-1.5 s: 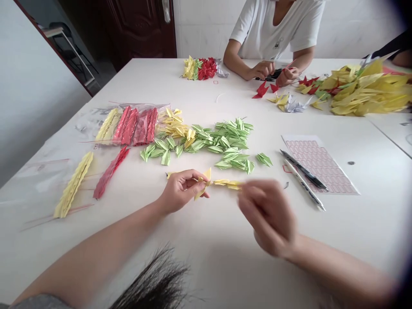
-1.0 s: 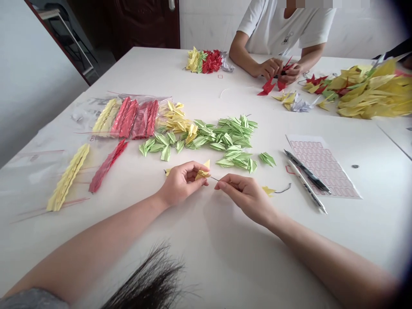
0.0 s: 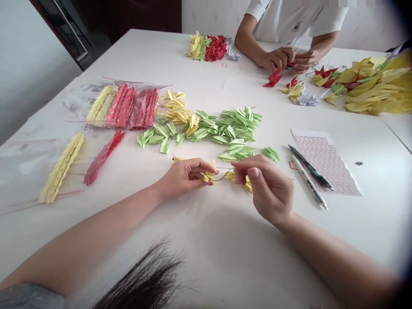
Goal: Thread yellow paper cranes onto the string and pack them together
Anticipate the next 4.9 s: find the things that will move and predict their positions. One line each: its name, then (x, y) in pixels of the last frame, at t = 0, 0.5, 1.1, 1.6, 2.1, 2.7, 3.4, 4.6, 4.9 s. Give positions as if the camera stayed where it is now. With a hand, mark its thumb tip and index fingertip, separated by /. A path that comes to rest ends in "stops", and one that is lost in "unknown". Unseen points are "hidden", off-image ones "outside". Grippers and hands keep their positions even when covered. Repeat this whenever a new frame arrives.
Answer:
thin wire needle: (245, 168) (227, 174) (214, 171) (215, 173) (215, 173) (214, 171) (213, 175) stops
right hand: (249, 168)/(230, 166) (233, 181)/(220, 181) (219, 169)/(217, 169) (219, 168)/(216, 167) (220, 168)/(218, 166) (221, 167)/(219, 164) (221, 176)/(217, 178) stops

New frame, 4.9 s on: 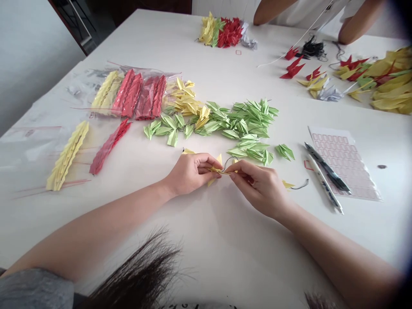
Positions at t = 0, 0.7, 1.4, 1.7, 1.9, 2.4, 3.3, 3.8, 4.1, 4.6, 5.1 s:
yellow paper crane: (216, 170) (216, 169) (216, 167) (215, 164) (214, 162) (214, 163) (216, 171) (217, 176) (218, 179) stops
thin wire needle: (223, 172) (224, 171) (223, 172) (223, 174) (230, 170) (231, 170) (246, 162) (247, 163) (243, 167) (254, 172) (240, 178)
left hand: (225, 178)/(221, 169) (227, 176)/(218, 170) (213, 169)/(219, 168) (221, 170)/(213, 167) (223, 169)/(210, 165) (227, 172)/(211, 165) (212, 176)/(217, 173) (213, 182)/(220, 175) stops
right hand: (233, 173)/(228, 177) (233, 173)/(228, 175) (229, 177)/(228, 179) (230, 176)/(228, 180) (236, 174)/(235, 176) (237, 174)/(234, 175) (237, 175)/(241, 155) (246, 164)/(245, 165) (248, 167)/(246, 168) (264, 163)/(246, 178) (249, 171)/(236, 185)

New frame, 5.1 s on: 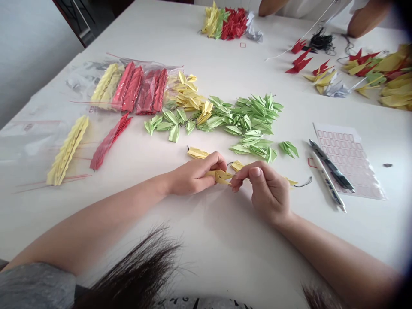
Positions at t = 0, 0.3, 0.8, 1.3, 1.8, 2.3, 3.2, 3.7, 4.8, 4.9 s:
yellow paper crane: (221, 176) (221, 176) (221, 178) (221, 177) (221, 177) (220, 179) (223, 177) (221, 166) stops
thin wire needle: (243, 174) (237, 174) (236, 171) (237, 171) (237, 171) (237, 170) (255, 171) (236, 167) (227, 168) (229, 169)
left hand: (216, 180)/(223, 175) (216, 180)/(223, 174) (216, 182)/(223, 174) (217, 179)/(224, 173) (218, 179)/(224, 173) (218, 180)/(223, 175) (227, 187)/(221, 181) (213, 168)/(231, 164) (217, 167)/(219, 161) (217, 168)/(217, 163)
right hand: (253, 167)/(238, 181) (246, 168)/(231, 178) (245, 154)/(233, 172) (250, 156)/(236, 174) (251, 155)/(236, 172) (248, 155)/(235, 173) (280, 159)/(258, 174) (243, 174)/(239, 166) (233, 173)/(232, 182) (239, 174)/(239, 182)

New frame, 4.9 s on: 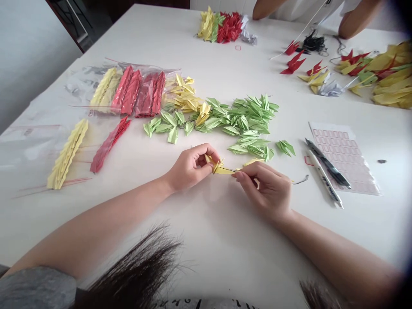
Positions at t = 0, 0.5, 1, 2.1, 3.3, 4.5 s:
yellow paper crane: (218, 167) (217, 184) (221, 185) (225, 177) (215, 147) (218, 160)
thin wire needle: (228, 169) (232, 177) (227, 173) (228, 168) hidden (221, 163)
left hand: (216, 168)/(216, 163) (217, 176)/(218, 175) (226, 179)/(215, 169) (228, 174)/(227, 168) (216, 148)/(206, 151) (225, 158)/(218, 161)
right hand: (237, 173)/(237, 182) (240, 175)/(243, 184) (234, 176)/(229, 173) (236, 171)/(231, 174) (230, 192)/(212, 192) (236, 174)/(223, 168)

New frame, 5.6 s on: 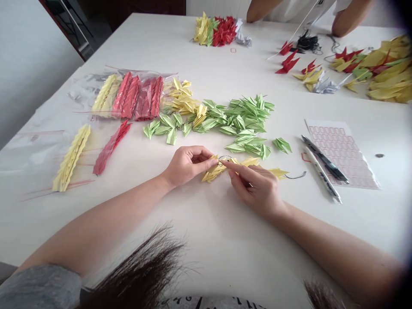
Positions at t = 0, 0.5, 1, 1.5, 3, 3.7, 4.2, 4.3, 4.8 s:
yellow paper crane: (213, 161) (214, 162) (210, 159) (208, 145) (223, 163) (212, 171) (214, 169) (212, 170) (210, 174)
string of yellow paper cranes: (239, 162) (239, 162) (239, 162) (239, 162) (249, 164) (242, 164) stops
thin wire needle: (219, 160) (219, 160) (215, 177) (204, 201) (208, 201) stops
left hand: (225, 162)/(215, 164) (225, 164)/(212, 168) (221, 154)/(212, 159) (216, 154)/(211, 147) (226, 178)/(232, 150) (232, 187)/(220, 172) (218, 164)/(220, 174) (217, 164)/(219, 176) (229, 188)/(213, 179)
right hand: (233, 170)/(221, 165) (233, 171)/(222, 164) (227, 182)/(219, 182) (214, 199)/(213, 194) (239, 166)/(230, 172) (236, 165)/(235, 168) (244, 162)/(240, 169) stops

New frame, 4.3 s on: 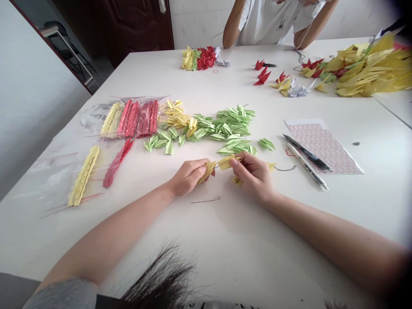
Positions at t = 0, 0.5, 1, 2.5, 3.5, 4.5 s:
string of yellow paper cranes: (229, 162) (228, 163) (227, 163) (225, 166) (224, 170) (224, 167)
left hand: (209, 166)/(213, 177) (222, 186)/(209, 181) (223, 183)/(206, 181) (220, 176)/(203, 178) (219, 178)/(205, 179) (220, 177)/(209, 173)
right hand: (231, 161)/(231, 168) (231, 161)/(231, 170) (230, 163)/(229, 169) (227, 166)/(227, 171) (227, 171)/(227, 175) (224, 166)/(234, 177)

